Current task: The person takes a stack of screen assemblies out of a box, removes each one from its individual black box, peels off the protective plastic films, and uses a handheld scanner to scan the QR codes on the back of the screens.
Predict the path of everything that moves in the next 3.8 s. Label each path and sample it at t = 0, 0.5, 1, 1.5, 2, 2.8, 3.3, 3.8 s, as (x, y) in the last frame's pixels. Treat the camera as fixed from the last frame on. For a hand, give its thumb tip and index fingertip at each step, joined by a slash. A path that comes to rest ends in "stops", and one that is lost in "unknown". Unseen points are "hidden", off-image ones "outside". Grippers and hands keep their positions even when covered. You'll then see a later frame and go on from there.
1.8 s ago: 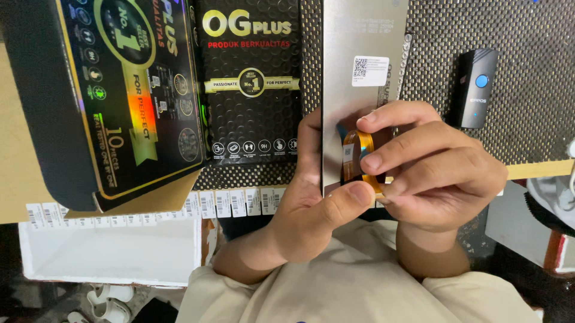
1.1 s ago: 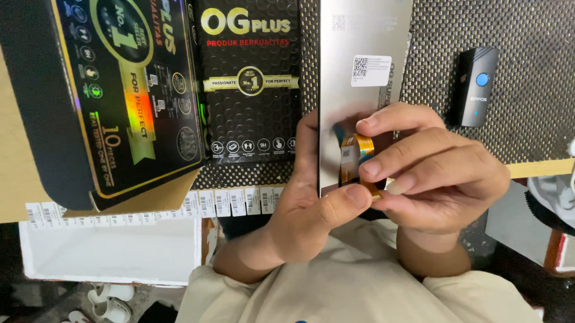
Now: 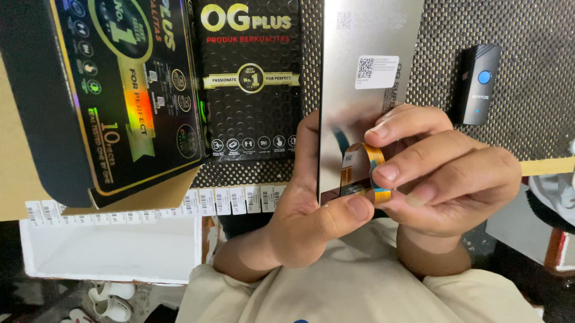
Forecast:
phone screen assembly: (367, 88) (368, 88) (353, 72) (346, 72) (332, 56) (354, 117) (384, 120) (391, 137)
clear printed protective film: hidden hidden hidden hidden hidden hidden (384, 120) (391, 137)
left hand: (361, 201)/(350, 116) (359, 198)/(349, 118) (334, 195)/(341, 94) (325, 201)/(329, 92) (317, 188)/(327, 74) (356, 232)/(317, 125) (353, 205)/(346, 147) (342, 217)/(347, 209)
right hand: (377, 202)/(430, 194) (377, 202)/(427, 195) (478, 301)/(464, 320) (354, 211)/(347, 217) (337, 254)/(330, 252) (419, 198)/(466, 220) (377, 209)/(379, 148) (418, 178)/(400, 121)

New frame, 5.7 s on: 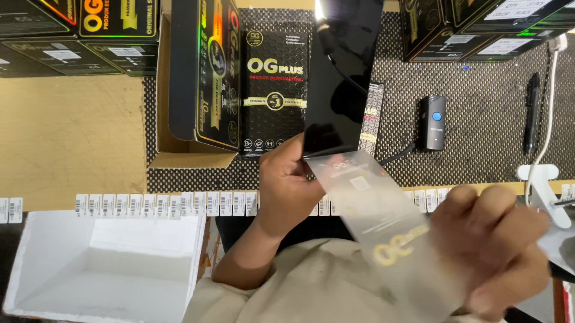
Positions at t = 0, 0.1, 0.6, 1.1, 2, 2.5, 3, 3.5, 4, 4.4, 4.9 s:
phone screen assembly: (341, 67) (342, 70) (343, 77) (372, 89) (381, 98) (385, 108) (390, 101) (394, 101) (392, 103) (393, 104) (392, 126)
clear printed protective film: (395, 233) (414, 228) (425, 206) (438, 208) (381, 98) (386, 108) (394, 98) (396, 99) (395, 101) (395, 102) (392, 126)
left hand: (340, 158)/(329, 163) (340, 158)/(329, 161) (339, 159)/(337, 155) (343, 176)/(339, 164) (349, 183)/(350, 166) (348, 194)/(350, 180) (356, 189)/(356, 176) (360, 190)/(361, 173) (355, 187)/(358, 171) (361, 189)/(362, 174) (363, 166)/(356, 128)
right hand: (487, 304)/(474, 306) (506, 273)/(502, 284) (532, 241)/(526, 239) (541, 231)/(534, 246) (375, 200)/(353, 177) (479, 104)/(468, 58) (375, 190)/(363, 141) (366, 175)/(361, 166) (387, 154)/(354, 147) (382, 160)/(377, 136) (384, 175)/(383, 150)

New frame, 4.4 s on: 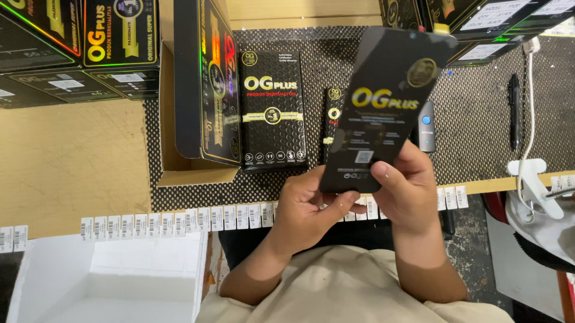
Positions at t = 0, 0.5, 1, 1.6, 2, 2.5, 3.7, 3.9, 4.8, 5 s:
phone screen assembly: (384, 112) (384, 133) (387, 134) (387, 136) (383, 139) (402, 116) (357, 126) (361, 125) (358, 131) (358, 133)
clear printed protective film: (385, 110) (384, 133) (387, 134) (387, 136) (383, 139) (402, 116) hidden hidden hidden hidden
small white barcode sticker: hidden hidden hidden hidden hidden hidden (429, 202) (459, 195) (418, 197) (369, 167)
left hand: (360, 194)/(360, 179) (360, 172)/(351, 136) (344, 153)/(356, 142) (365, 185)/(368, 160) (356, 184)/(361, 164) (381, 171)/(354, 118) (370, 200)/(386, 129) (379, 185)/(391, 135) (373, 205)/(386, 147) (345, 208)/(356, 147)
right hand: (378, 165)/(371, 142) (380, 179)/(377, 155) (373, 181)/(372, 159) (427, 133)/(411, 115) (436, 111)/(415, 119) (399, 167)/(402, 132) (435, 202)/(430, 195) (460, 200)/(458, 204) (419, 203)/(437, 196) (362, 170)/(384, 167)

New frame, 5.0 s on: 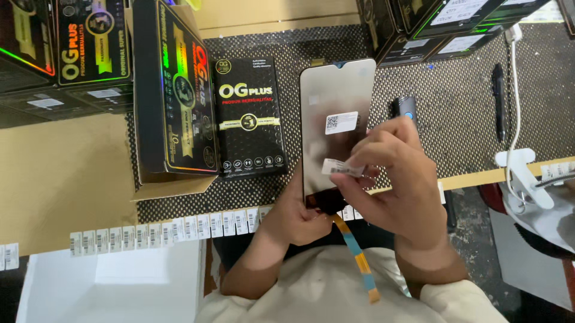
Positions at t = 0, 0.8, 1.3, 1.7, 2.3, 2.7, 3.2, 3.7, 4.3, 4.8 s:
phone screen assembly: (336, 133) (335, 132) (340, 135) (322, 129) (320, 128) (327, 128) (326, 128) (328, 126) (332, 126) (334, 132)
black handheld scanner: (406, 109) (406, 109) (406, 109) (406, 109) (407, 123) (413, 123) (415, 120) (416, 120) (464, 177) (404, 175)
small white barcode sticker: (342, 168) (331, 148) (333, 144) (319, 145) (319, 143) (324, 143) (323, 142) (324, 141) (327, 139) (330, 144)
left hand: (327, 210)/(335, 147) (327, 214)/(326, 145) (327, 212)/(323, 153) (333, 202)/(332, 147) (313, 163)/(353, 136) (335, 205)/(348, 151) (338, 208)/(346, 149) (331, 195)/(348, 138) (345, 197)/(344, 137) (331, 206)/(336, 155)
right hand: (336, 171)/(357, 168) (317, 155)/(358, 133) (326, 142)/(373, 130) (376, 147)/(401, 139) (394, 140)/(407, 111) (405, 137)/(416, 109) (416, 131)/(414, 106) (417, 130)/(416, 109) (444, 192)/(484, 168) (408, 201)/(413, 185)

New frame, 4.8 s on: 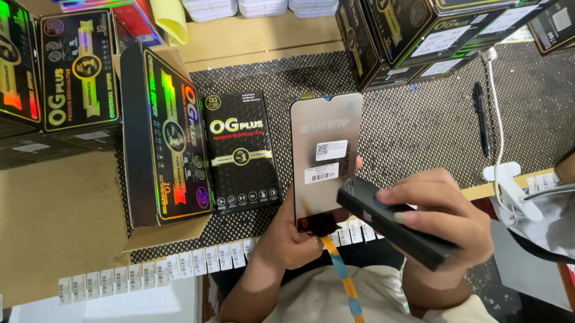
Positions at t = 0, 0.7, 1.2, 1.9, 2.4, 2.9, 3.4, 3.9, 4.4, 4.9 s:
phone screen assembly: (325, 161) (325, 160) (326, 159) (323, 155) (332, 156) (374, 156) (454, 146) (495, 130) (500, 126) (499, 126)
clear printed protective film: hidden hidden hidden hidden hidden (374, 156) (454, 146) (495, 130) (500, 126) (499, 126)
black handheld scanner: (395, 223) (393, 236) (412, 235) (429, 183) (416, 152) stops
black OG Plus sleeve: hidden hidden hidden hidden (314, 152) (314, 152) (331, 166) (363, 189) (368, 201) (364, 198)
small white barcode sticker: (322, 173) (322, 174) (321, 173) (320, 167) (330, 164) hidden hidden hidden hidden hidden
left hand: (326, 236)/(328, 184) (329, 232)/(333, 161) (327, 233)/(335, 179) (331, 219)/(336, 166) (330, 214)/(331, 155) (353, 211)/(362, 162) (359, 200)/(337, 186) (358, 217)/(344, 159) (355, 223)/(357, 168) (363, 221)/(348, 167)
right hand: (402, 237)/(406, 219) (415, 246)/(407, 225) (424, 245)/(430, 229) (413, 186)/(443, 180) (409, 166)/(414, 137) (372, 184)/(362, 172) (455, 166)/(451, 155) (490, 157)/(490, 145) (509, 157)/(507, 139) (507, 157)/(506, 136)

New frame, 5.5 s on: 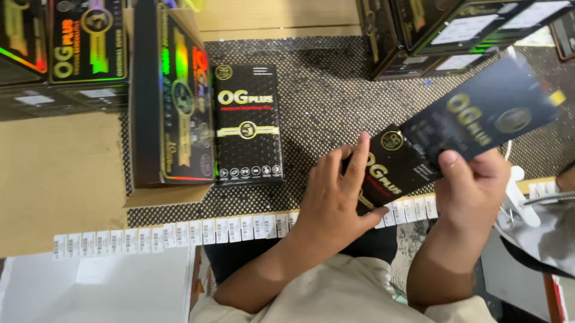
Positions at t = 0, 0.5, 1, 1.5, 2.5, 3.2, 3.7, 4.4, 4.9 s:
phone screen assembly: (472, 117) (413, 129) hidden hidden hidden hidden hidden hidden hidden
clear printed protective film: (472, 117) (413, 129) hidden hidden hidden hidden hidden hidden hidden
black OG Plus sleeve: (382, 172) (373, 162) (377, 132) (367, 126) (371, 115) stops
black OG Plus sleeve: (247, 125) (247, 125) (247, 125) (247, 125) (385, 193) (362, 181) (335, 156) (340, 156) (368, 185)
phone screen assembly: hidden hidden hidden hidden hidden (429, 187) (474, 138) (401, 174) (375, 166)
left hand: (389, 209)/(366, 138) (380, 194)/(350, 129) (353, 230)/(324, 162) (283, 218)/(265, 179) (362, 224)/(345, 164) (334, 207)/(330, 145) (335, 194)/(318, 134) (354, 190)/(368, 165) (355, 222)/(370, 175)
right hand: (454, 151)/(449, 138) (415, 179)/(419, 136) (392, 168)/(390, 130) (389, 147)/(398, 108) (452, 196)/(459, 190) (428, 198)/(416, 200) (514, 166)/(499, 142) (465, 147)/(446, 171) (430, 146)/(423, 113)

